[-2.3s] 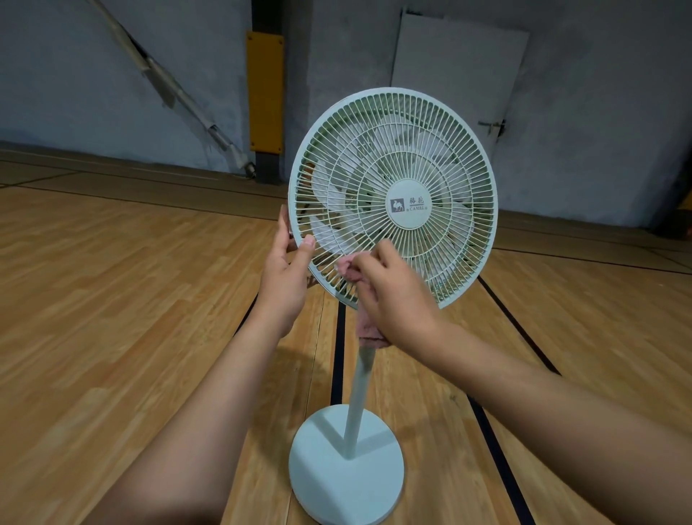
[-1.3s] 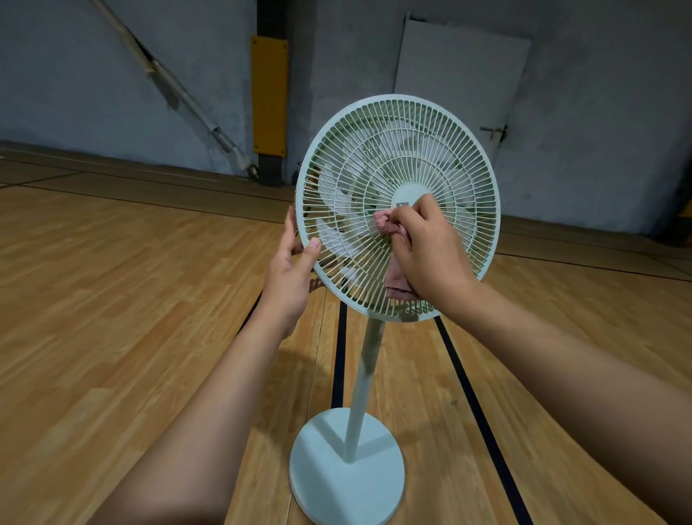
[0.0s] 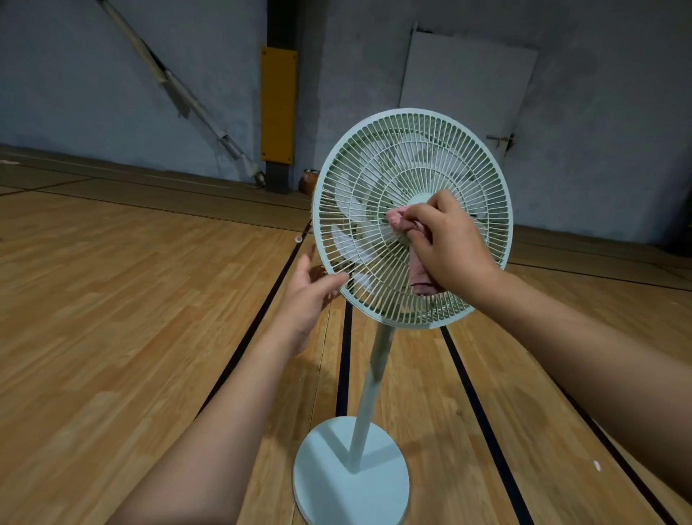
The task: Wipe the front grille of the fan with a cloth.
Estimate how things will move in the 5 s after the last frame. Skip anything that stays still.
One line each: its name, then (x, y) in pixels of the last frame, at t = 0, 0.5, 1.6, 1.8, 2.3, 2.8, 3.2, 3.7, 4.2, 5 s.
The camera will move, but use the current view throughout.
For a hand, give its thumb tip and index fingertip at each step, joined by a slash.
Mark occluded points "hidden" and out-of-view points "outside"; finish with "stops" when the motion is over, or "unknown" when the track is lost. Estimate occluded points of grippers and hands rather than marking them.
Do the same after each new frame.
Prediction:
pink cloth: (416, 254) (332, 251) (327, 218) (326, 218) (397, 214) (326, 195) (366, 201) (373, 195) (334, 167) (368, 168)
left hand: (351, 276)/(333, 251) (355, 295)/(344, 260) (358, 288)/(341, 255) (355, 287)/(338, 256) (358, 289)/(342, 260) (358, 289)/(337, 254) (358, 290)/(339, 259) (358, 289)/(342, 258) (358, 290)/(340, 258) (361, 291)/(346, 261)
right hand: (409, 226)/(407, 215) (344, 270)/(330, 257) (338, 231)/(330, 219) (343, 231)/(330, 217) (411, 232)/(405, 217) (339, 205)/(330, 189) (383, 221)/(370, 201) (388, 211)/(383, 198) (350, 185)/(338, 163) (380, 186)/(374, 166)

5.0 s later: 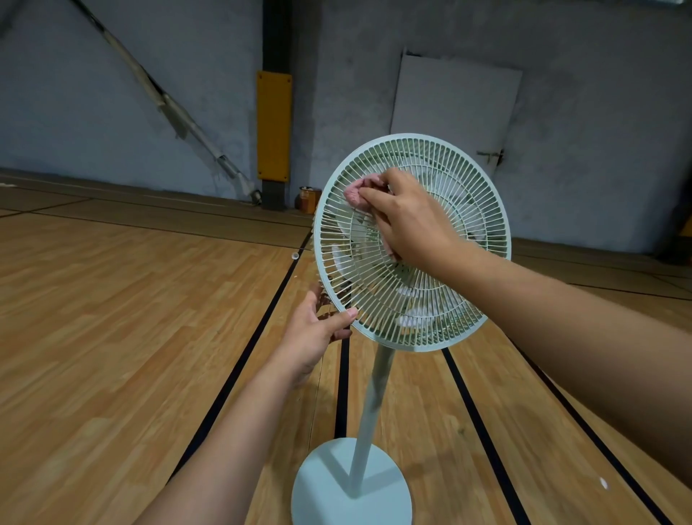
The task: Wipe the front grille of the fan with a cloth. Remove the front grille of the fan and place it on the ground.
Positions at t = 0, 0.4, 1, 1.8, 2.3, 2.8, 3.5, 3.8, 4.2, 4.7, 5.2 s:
pink cloth: (360, 192) (347, 175) (410, 227) (452, 396) (512, 425) (547, 472) outside outside outside stops
left hand: (356, 311)/(341, 282) (355, 309)/(339, 282) (353, 307)/(339, 283) (423, 374)/(423, 383) (486, 393)/(481, 401) (521, 441)/(520, 446) outside outside outside (463, 478)/(465, 479) (443, 337)/(455, 336)
right hand: (372, 209)/(366, 189) (362, 191)/(354, 168) (417, 243)/(411, 228) (444, 400)/(465, 389) (498, 434)/(521, 401) (560, 490)/(555, 492) outside outside outside (544, 506)/(537, 502) (497, 343)/(486, 339)

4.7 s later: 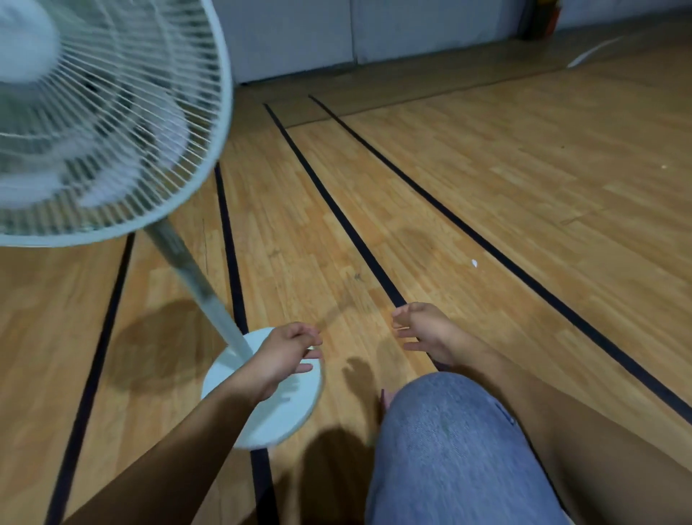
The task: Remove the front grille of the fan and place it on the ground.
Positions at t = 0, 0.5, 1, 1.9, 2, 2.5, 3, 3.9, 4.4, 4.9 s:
round front fan grille with logo: (22, 45) (22, 45) (22, 45) (79, 73) (77, 71) (77, 76) (42, 47) (43, 52) (43, 44) (42, 46)
left hand: (313, 335)/(319, 333) (150, 204)/(171, 194) outside outside outside outside outside outside outside outside
right hand: (397, 319)/(393, 318) (254, 180)/(243, 182) outside outside outside outside outside (228, 51)/(217, 36) (255, 72)/(231, 76) (256, 81)/(240, 89)

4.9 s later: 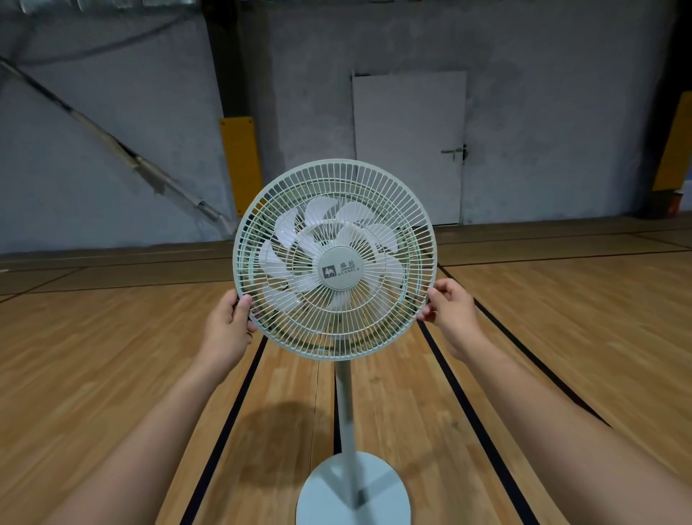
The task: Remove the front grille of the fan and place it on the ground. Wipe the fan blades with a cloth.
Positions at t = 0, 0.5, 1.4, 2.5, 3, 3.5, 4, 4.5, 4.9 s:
pink cloth: hidden hidden outside outside outside outside outside (514, 511) (503, 448)
round front fan grille with logo: (339, 266) (374, 276) (671, 464) outside outside stops
left hand: (245, 297)/(260, 297) (277, 304)/(287, 308) (530, 438)/(546, 447) outside outside outside outside (466, 518)/(464, 506) (462, 429)/(457, 425)
right hand: (434, 293)/(424, 294) (467, 307)/(457, 308) outside outside outside outside outside outside (521, 476)/(532, 466)

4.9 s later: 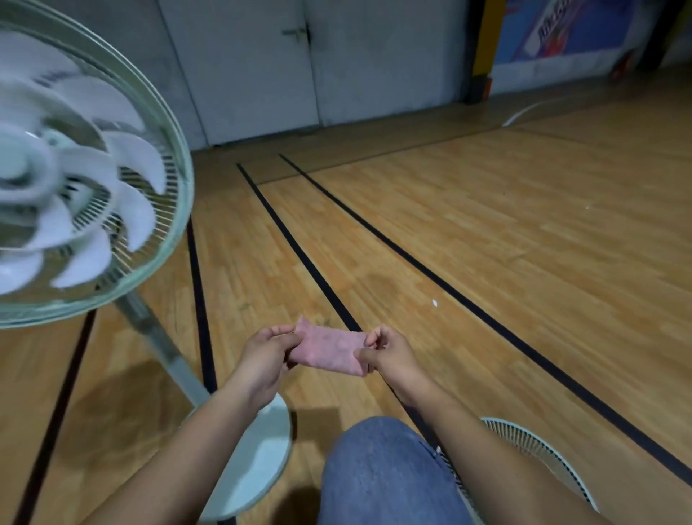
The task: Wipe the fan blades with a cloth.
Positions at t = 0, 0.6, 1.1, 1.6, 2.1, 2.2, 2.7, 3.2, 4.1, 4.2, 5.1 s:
pink cloth: (329, 349) (188, 316) (53, 276) (14, 242) (55, 243) (54, 249) (82, 234) (51, 279) (51, 260) (68, 253) (114, 211)
white fan blade rotor: (11, 160) (11, 160) (11, 160) (13, 165) (22, 166) (23, 167) (22, 168) (25, 168) (26, 164) (27, 164) (39, 166)
left hand: (301, 337)/(299, 335) (213, 262)/(203, 248) outside outside outside outside outside outside outside outside outside
right hand: (362, 361)/(370, 348) (205, 348)/(240, 306) (138, 289)/(105, 269) (92, 270)/(73, 250) (119, 264)/(108, 244) (115, 273)/(100, 252) (145, 249)/(111, 234) (119, 287)/(89, 283) (125, 278)/(88, 257) (137, 272)/(104, 249) (171, 232)/(142, 208)

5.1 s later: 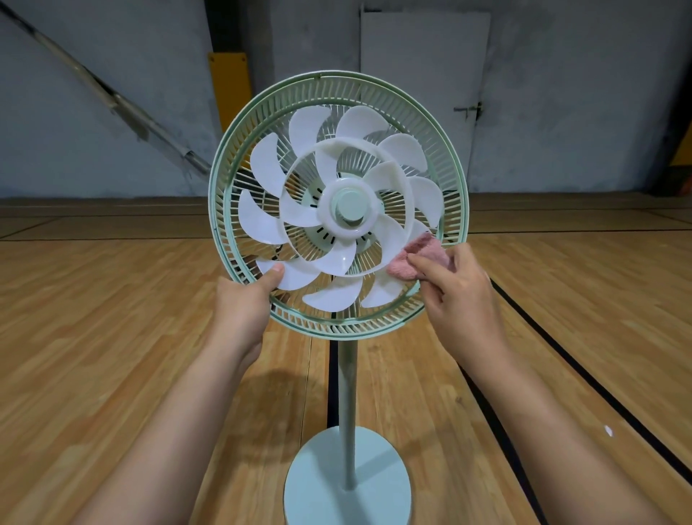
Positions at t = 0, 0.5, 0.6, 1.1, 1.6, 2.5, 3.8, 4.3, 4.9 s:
pink cloth: (417, 258) (367, 300) (383, 288) (400, 274) (395, 278) (408, 267) (378, 295) (378, 285) (364, 301)
left hand: (278, 265)/(268, 260) (277, 268)/(268, 259) (280, 271)/(271, 261) (293, 286)/(284, 265) (281, 256)/(276, 251) (284, 270)/(278, 260) (278, 272)/(271, 262) (291, 284)/(279, 262) (279, 264)/(270, 257)
right hand: (428, 282)/(414, 255) (376, 313)/(356, 310) (392, 304)/(371, 289) (404, 294)/(395, 277) (400, 301)/(387, 278) (419, 284)/(402, 263) (391, 308)/(369, 298) (384, 300)/(371, 282) (368, 309)/(353, 310)

